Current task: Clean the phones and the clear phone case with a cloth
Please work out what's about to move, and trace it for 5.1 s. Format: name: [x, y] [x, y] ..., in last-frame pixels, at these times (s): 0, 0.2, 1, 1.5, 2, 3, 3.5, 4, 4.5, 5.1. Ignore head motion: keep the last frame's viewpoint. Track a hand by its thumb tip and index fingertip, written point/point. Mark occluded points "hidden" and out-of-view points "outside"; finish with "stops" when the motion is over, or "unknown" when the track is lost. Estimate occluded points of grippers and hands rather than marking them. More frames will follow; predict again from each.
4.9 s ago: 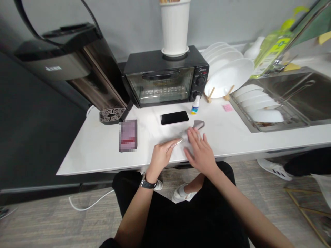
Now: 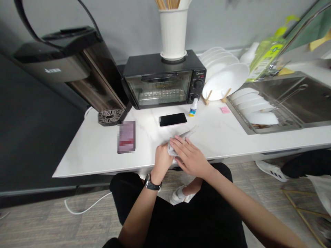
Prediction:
light gray cleaning cloth: [176, 144] [193, 131] [178, 146] [182, 138] [193, 129] [201, 137] [204, 132] [196, 136] [180, 139] [179, 144]
clear phone case: [182, 136] [184, 138] [183, 138] [183, 136] [183, 137] [185, 142] [191, 140] [185, 142] [184, 140] [186, 141]
left hand: [174, 148]/[179, 148] [175, 147]/[183, 142] [175, 148]/[178, 148] [175, 147]/[179, 148] [174, 146]/[179, 146] [184, 148]/[189, 144] [187, 146]/[192, 141] [188, 154]/[189, 138] [181, 153]/[172, 130] [182, 154]/[174, 130]
right hand: [185, 152]/[178, 138] [189, 148]/[187, 131] [178, 163]/[177, 141] [179, 160]/[178, 138] [180, 154]/[185, 132] [207, 134]/[204, 138] [212, 132]/[212, 139] [199, 143]/[195, 135] [178, 158]/[179, 138] [182, 166]/[177, 149]

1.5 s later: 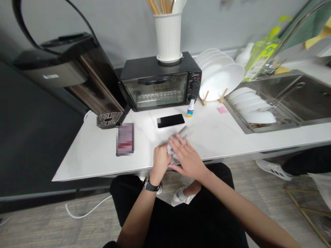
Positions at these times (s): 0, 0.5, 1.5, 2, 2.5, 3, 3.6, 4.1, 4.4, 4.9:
light gray cleaning cloth: [178, 140] [189, 130] [197, 138] [201, 133] [192, 137] [177, 140] [176, 145] [181, 145] stops
clear phone case: [180, 137] [180, 138] [182, 143] [187, 141] [181, 143] [180, 141] [183, 142] [185, 142] [184, 142] [187, 142]
left hand: [172, 148]/[176, 149] [171, 148]/[177, 147] [181, 149]/[186, 145] [184, 147]/[188, 142] [185, 155]/[186, 139] [179, 155]/[168, 131] [179, 155]/[171, 132] [181, 156]/[172, 132] [180, 155]/[175, 133] [181, 155]/[175, 133]
right hand: [176, 162]/[175, 140] [177, 155]/[181, 134] [203, 134]/[201, 139] [209, 133]/[208, 139] [195, 144]/[192, 136] [175, 159]/[176, 139] [179, 167]/[174, 150] [185, 164]/[180, 148] [182, 155]/[182, 139] [179, 159]/[179, 143]

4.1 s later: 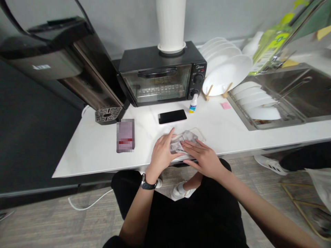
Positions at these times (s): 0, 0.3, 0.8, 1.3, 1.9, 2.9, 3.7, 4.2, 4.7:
right hand: [188, 162]/[182, 146] [184, 153]/[184, 137] [181, 157]/[182, 140] [179, 163]/[178, 145] [180, 165]/[175, 151] [194, 157]/[187, 146] [182, 157]/[178, 142] [189, 152]/[188, 137] [185, 158]/[181, 143]

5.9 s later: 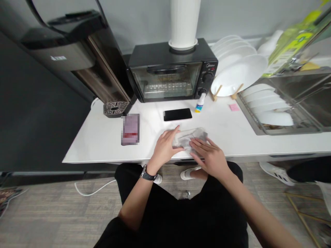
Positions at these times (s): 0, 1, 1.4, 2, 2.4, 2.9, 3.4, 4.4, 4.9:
light gray cleaning cloth: [191, 140] [189, 138] [191, 137] [186, 135] [186, 141] [189, 140] [191, 142] [177, 140] [185, 136]
left hand: [186, 149]/[180, 126] [184, 147]/[181, 125] [185, 148]/[182, 125] [185, 147]/[181, 126] [183, 147]/[180, 127] [186, 150]/[184, 132] [177, 139]/[180, 135] [177, 147]/[172, 123] [181, 148]/[176, 126]
right hand: [196, 154]/[191, 142] [193, 156]/[189, 140] [191, 153]/[190, 136] [186, 150]/[183, 136] [184, 158]/[180, 142] [197, 152]/[188, 143] [208, 130]/[201, 124] [174, 155]/[171, 138] [180, 152]/[178, 135]

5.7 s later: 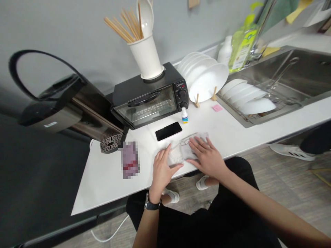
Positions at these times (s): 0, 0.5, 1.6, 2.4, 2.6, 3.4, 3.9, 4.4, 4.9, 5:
light gray cleaning cloth: [192, 145] [187, 154] [214, 146] [221, 132] [189, 143] [172, 153] [183, 148] [178, 148] [173, 156] [173, 159]
clear phone case: [183, 149] [193, 147] [185, 148] hidden hidden hidden hidden hidden hidden hidden
lilac phone with black screen: [169, 131] [169, 131] [169, 131] [180, 147] [181, 150] [180, 148] [179, 149] [179, 149] [182, 147] [183, 147]
left hand: [182, 165]/[173, 145] [185, 165]/[181, 145] [175, 162]/[170, 143] [185, 155]/[181, 139] [187, 161]/[177, 142] [173, 161]/[160, 144] [178, 162]/[163, 143] [180, 161]/[166, 142] [175, 161]/[166, 144] [175, 161]/[166, 145]
right hand: [189, 164]/[187, 146] [189, 177]/[188, 152] [220, 148]/[212, 144] [226, 141]/[217, 139] [193, 154]/[186, 145] [177, 169]/[169, 157] [183, 161]/[178, 147] [182, 164]/[178, 147] [172, 177]/[168, 158] [173, 181]/[167, 165]

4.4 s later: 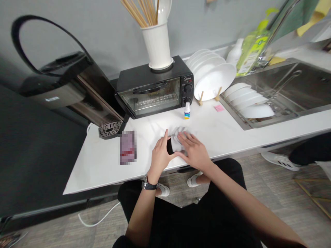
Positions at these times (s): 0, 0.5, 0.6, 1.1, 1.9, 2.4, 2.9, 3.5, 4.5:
light gray cleaning cloth: [179, 140] [174, 146] [174, 149] [179, 147] [177, 152] [187, 143] [191, 139] [185, 147] [216, 136]
lilac phone with black screen: [178, 143] [181, 142] [182, 143] [183, 141] [184, 143] [181, 145] [183, 143] [191, 141] [184, 136]
left hand: [179, 152]/[169, 132] [175, 151]/[168, 134] [175, 152]/[168, 135] [176, 153]/[169, 135] [174, 153]/[169, 136] [180, 155]/[171, 136] [182, 155]/[175, 136] [179, 153]/[178, 135] [177, 144]/[176, 143]
right hand: [181, 155]/[180, 138] [171, 166]/[169, 148] [172, 169]/[167, 154] [179, 163]/[175, 147] [177, 169]/[173, 151] [187, 158]/[183, 144] [190, 154]/[188, 137] [184, 164]/[179, 148] [226, 135]/[217, 139]

